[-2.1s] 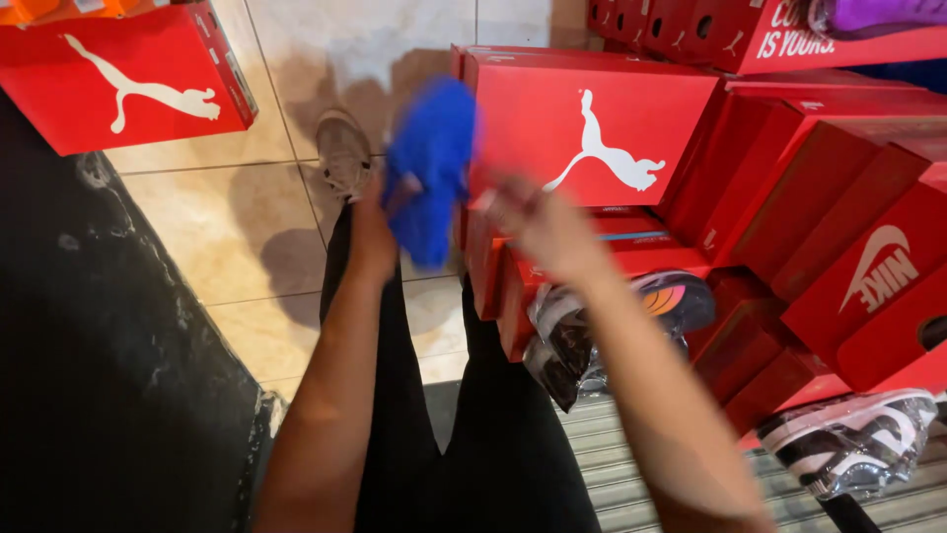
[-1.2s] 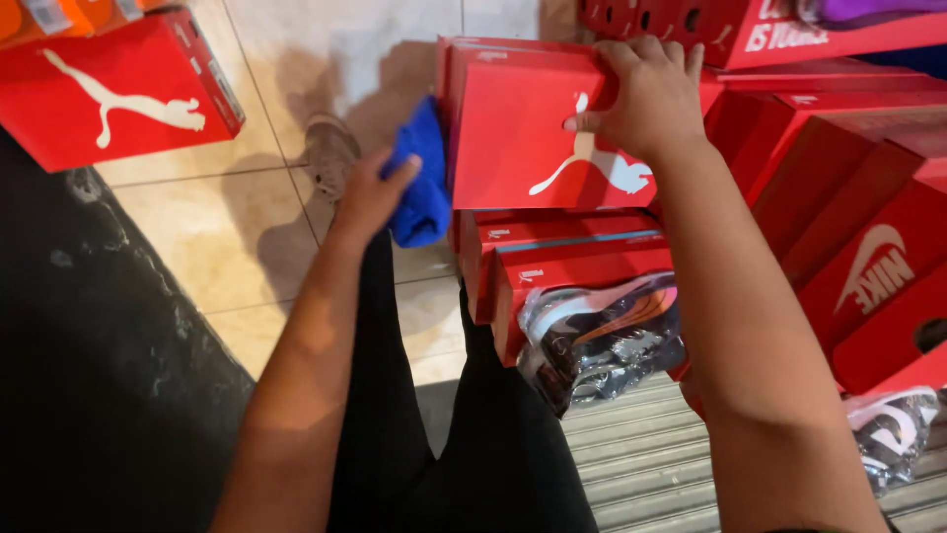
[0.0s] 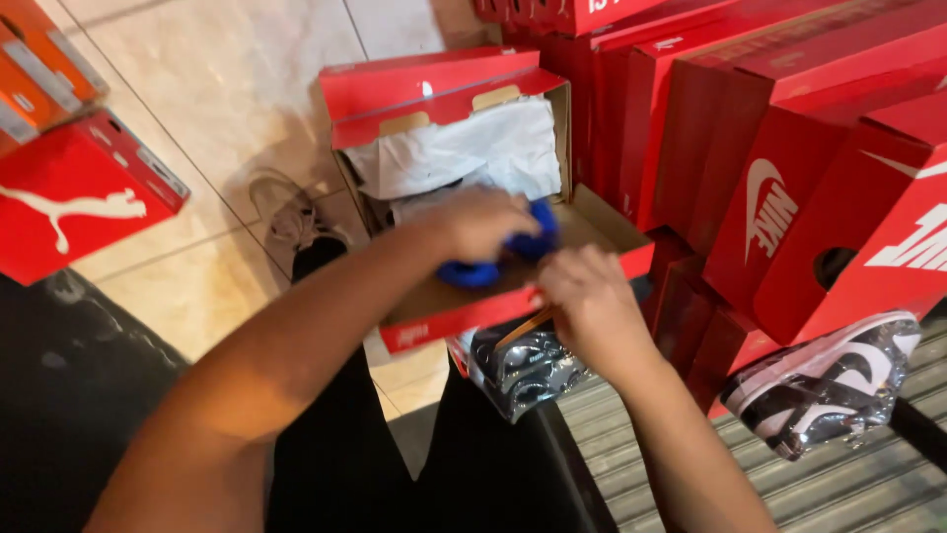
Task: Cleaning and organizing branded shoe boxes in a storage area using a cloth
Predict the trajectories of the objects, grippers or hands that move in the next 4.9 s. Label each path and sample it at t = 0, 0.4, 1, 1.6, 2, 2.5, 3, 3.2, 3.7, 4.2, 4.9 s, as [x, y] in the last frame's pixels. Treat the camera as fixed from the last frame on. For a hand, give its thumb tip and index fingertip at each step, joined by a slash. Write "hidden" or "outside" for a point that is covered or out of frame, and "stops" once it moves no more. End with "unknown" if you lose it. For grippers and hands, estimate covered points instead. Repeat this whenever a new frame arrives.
blue cloth: [506, 244] [261, 175] [367, 253] [155, 342] [64, 302] [50, 286] [254, 271] [366, 350] [449, 137] [418, 102] [383, 117]
red Puma shoe box: [481, 200] [458, 163] [464, 165] [171, 240] [80, 222] [28, 229] [30, 220] stops
red Puma shoe box: [422, 80] [422, 80] [422, 80] [422, 80] [422, 80] [422, 80] [422, 80] [422, 80] [432, 110] [464, 103] [473, 146]
left hand: [508, 246]/[537, 236] [226, 148]/[231, 184] [358, 191]/[354, 158] [112, 300]/[122, 287] [25, 263]/[15, 250] [49, 254]/outside [202, 259]/[220, 252] [284, 333]/[355, 309] [344, 104]/[301, 95] [384, 138]/[379, 131] [395, 183]/[383, 169]
right hand: [540, 296]/[547, 300] [514, 131]/[512, 78] [530, 139]/[543, 120] [253, 213]/[262, 158] [167, 205]/[175, 158] [122, 221]/[121, 171] [231, 333]/[275, 265] [335, 390]/[389, 325] [449, 163]/[479, 94] [393, 137]/[379, 85] [316, 122]/[343, 118]

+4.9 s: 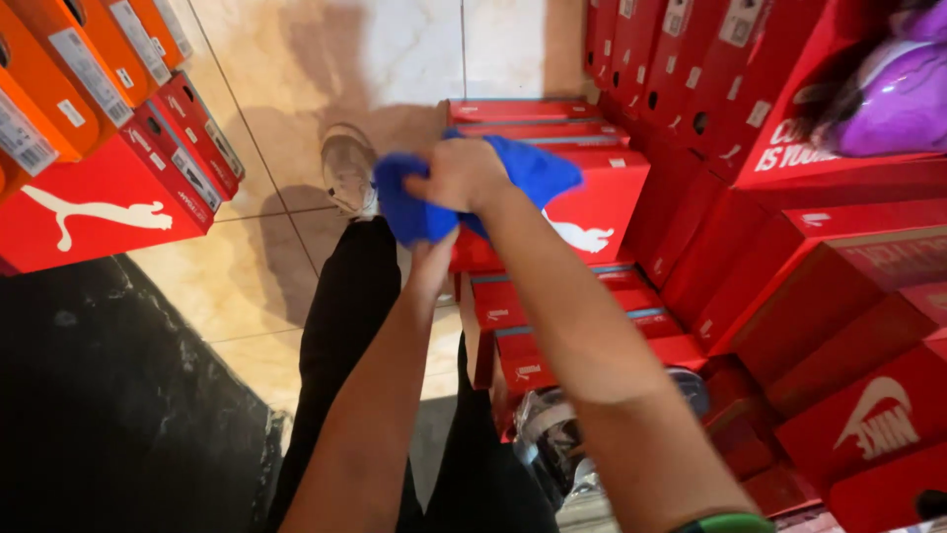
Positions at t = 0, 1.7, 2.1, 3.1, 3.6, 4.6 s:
blue cloth: [481, 181] [456, 246] [470, 246] [432, 105] [400, 157] [546, 273]
red Puma shoe box: [545, 207] [535, 167] [540, 191] [537, 190] [542, 175] [542, 249]
left hand: [457, 222]/[447, 205] [457, 182]/[429, 166] [482, 170]/[445, 146] [440, 135]/[421, 112] [409, 172]/[397, 154] [569, 294]/[571, 290]
right hand: [416, 175]/[437, 168] [507, 234]/[499, 217] [489, 249]/[479, 241] [533, 229]/[569, 140] [536, 176]/[549, 132] [580, 351]/[578, 341]

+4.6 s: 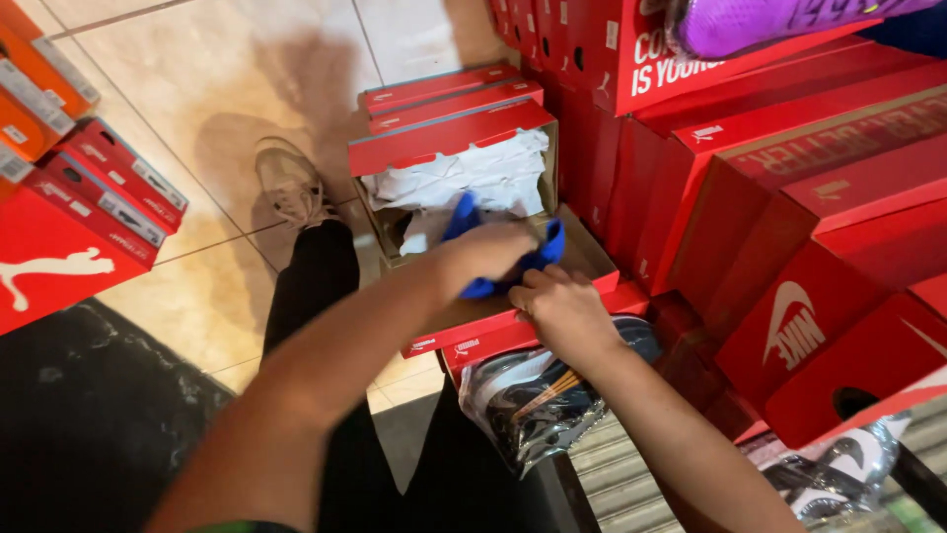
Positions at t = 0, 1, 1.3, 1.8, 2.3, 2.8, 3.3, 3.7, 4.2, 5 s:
blue cloth: [496, 246] [459, 182] [184, 176] [344, 234] [181, 308] [181, 397] [76, 360] [72, 362] [99, 365] [162, 370]
red Puma shoe box: [473, 222] [465, 201] [453, 184] [455, 174] [323, 191] [151, 304] [3, 291] outside outside [41, 306]
left hand: [521, 263]/[525, 258] [432, 180]/[442, 137] [216, 181]/[214, 175] [385, 183]/[348, 144] [174, 243]/[145, 203] [98, 402]/[95, 373] outside outside [14, 407]/[24, 396] [36, 393]/[75, 347]
right hand: [522, 316]/[519, 307] [503, 250]/[503, 236] [498, 162]/[513, 98] [518, 151]/[535, 137] [423, 183]/[439, 121] [224, 300]/[246, 232] [92, 272]/[97, 217] [66, 294]/[89, 229] [215, 335]/[217, 304] [128, 291]/[118, 247]

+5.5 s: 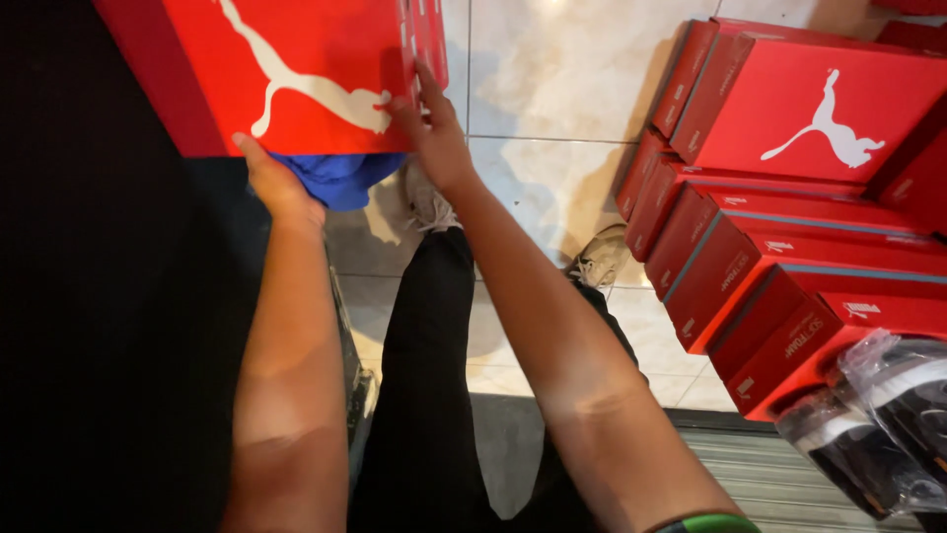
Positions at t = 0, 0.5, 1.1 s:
blue cloth: [340, 178] [334, 175] [364, 194]
red Puma shoe box: [296, 71] [283, 69] [292, 49]
left hand: [235, 146]/[266, 123] [228, 141]/[260, 114] [300, 188]/[332, 197]
right hand: [397, 109]/[418, 60] [419, 88]/[417, 77] [444, 232]/[453, 178]

